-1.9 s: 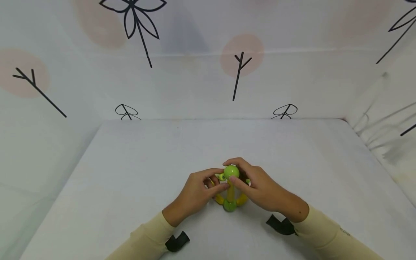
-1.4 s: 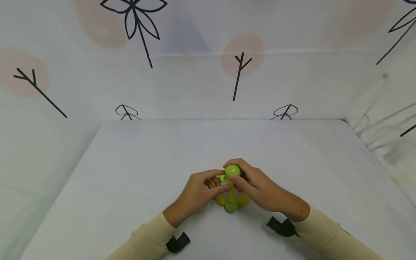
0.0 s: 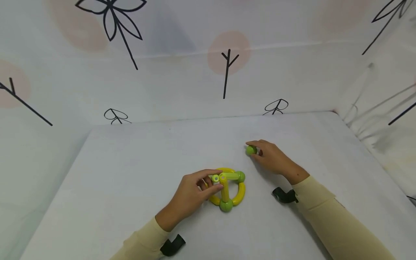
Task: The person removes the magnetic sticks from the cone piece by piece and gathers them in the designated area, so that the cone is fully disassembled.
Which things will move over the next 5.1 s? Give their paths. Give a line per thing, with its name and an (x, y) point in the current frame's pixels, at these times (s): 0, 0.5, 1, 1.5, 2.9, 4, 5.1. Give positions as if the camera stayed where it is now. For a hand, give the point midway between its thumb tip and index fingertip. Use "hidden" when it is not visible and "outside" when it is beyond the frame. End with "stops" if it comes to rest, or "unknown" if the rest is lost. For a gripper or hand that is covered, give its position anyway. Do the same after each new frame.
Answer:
green magnetic ball: (250, 150) (261, 155) stops
straight lime magnetic stick: (232, 176) (232, 176) (232, 176) (236, 171) (259, 172) (260, 172) (264, 172)
straight lime magnetic stick: (214, 178) (214, 179) (215, 179) (211, 176) (201, 169) (196, 174) (193, 175)
left hand: (229, 182) (229, 182) (230, 181) (223, 177) (211, 170) (204, 173) (230, 202)
right hand: (255, 150) (257, 148) (240, 170) (240, 178) (263, 174) (267, 172) (231, 186)

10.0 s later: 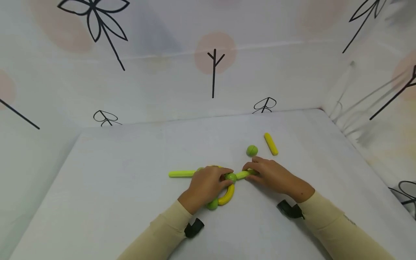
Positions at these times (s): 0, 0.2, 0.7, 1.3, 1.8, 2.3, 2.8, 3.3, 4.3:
straight lime magnetic stick: (246, 173) (247, 171) (267, 143) (280, 140) stops
green magnetic ball: (212, 204) (212, 204) (212, 204) (212, 204) (212, 204) (212, 204) (212, 204) (212, 204) (206, 210)
curved yellow magnetic stick: (228, 196) (228, 196) (228, 196) (228, 196) (228, 196) (228, 196) (228, 196) (228, 196) (222, 208)
left hand: (240, 179) (239, 179) (240, 179) (239, 179) (239, 179) (239, 179) (217, 168) (200, 163) (199, 176)
right hand: (252, 178) (252, 175) (273, 148) (284, 137) (281, 138) (274, 132) (238, 149) (209, 165) (209, 179)

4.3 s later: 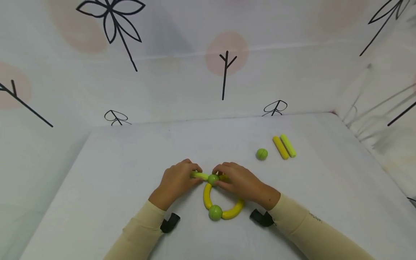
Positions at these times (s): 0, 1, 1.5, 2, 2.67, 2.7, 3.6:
straight lime magnetic stick: (199, 176) (199, 175) (200, 176) (199, 177) (213, 180) (213, 180) (214, 160)
green magnetic ball: (213, 180) (214, 180) (215, 180) (215, 180) (225, 186) stops
green magnetic ball: (215, 212) (215, 213) (215, 213) (215, 214) (218, 220) stops
curved yellow magnetic stick: (207, 196) (207, 196) (208, 196) (207, 197) (214, 200) stops
curved yellow magnetic stick: (233, 212) (234, 212) (234, 212) (234, 214) (237, 225) stops
curved yellow magnetic stick: (223, 177) (224, 178) (225, 178) (225, 180) (237, 186) stops
left hand: (208, 178) (209, 179) (209, 179) (209, 181) (214, 185) (215, 185) (212, 163)
right hand: (219, 181) (220, 182) (220, 183) (221, 183) (232, 189) stops

